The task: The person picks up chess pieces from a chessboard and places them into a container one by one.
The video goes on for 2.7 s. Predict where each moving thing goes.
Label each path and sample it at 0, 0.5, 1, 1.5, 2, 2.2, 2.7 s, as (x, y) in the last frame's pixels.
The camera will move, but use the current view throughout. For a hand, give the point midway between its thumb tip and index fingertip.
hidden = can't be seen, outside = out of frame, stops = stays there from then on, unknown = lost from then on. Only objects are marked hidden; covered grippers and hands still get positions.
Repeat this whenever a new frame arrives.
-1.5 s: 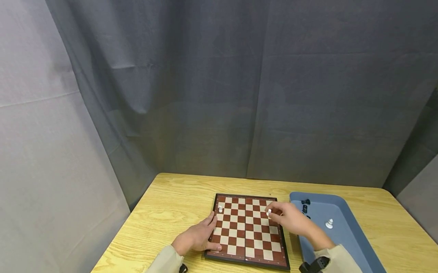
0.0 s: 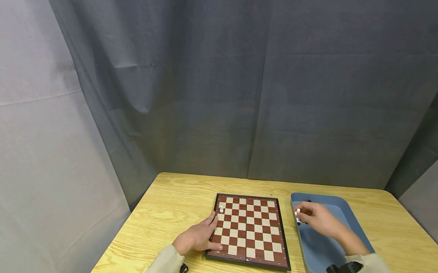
white chess pawn: (298, 212) (307, 214) (313, 215) (316, 216) (317, 219) (313, 224) (313, 224)
right hand: (297, 211) (306, 214) (313, 215) (317, 217) (317, 219) (319, 218) (311, 211)

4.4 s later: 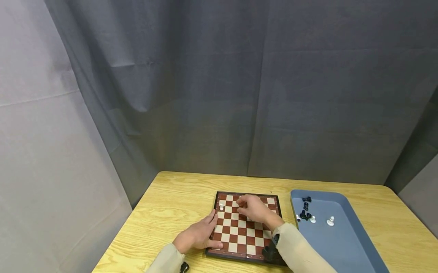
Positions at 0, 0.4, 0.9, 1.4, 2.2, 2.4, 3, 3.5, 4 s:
white chess piece: (221, 207) (221, 207) (221, 207) (222, 206) (227, 207) (229, 208) (236, 212) (246, 214) (258, 215)
right hand: (242, 204) (233, 205) (228, 205) (227, 207) (232, 207) (234, 208) (240, 211) (250, 212) (262, 215)

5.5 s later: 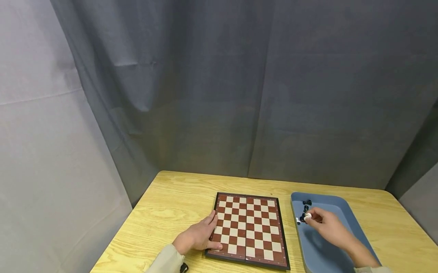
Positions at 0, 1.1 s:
white chess piece: (308, 217) (328, 226)
right hand: (308, 217) (329, 225)

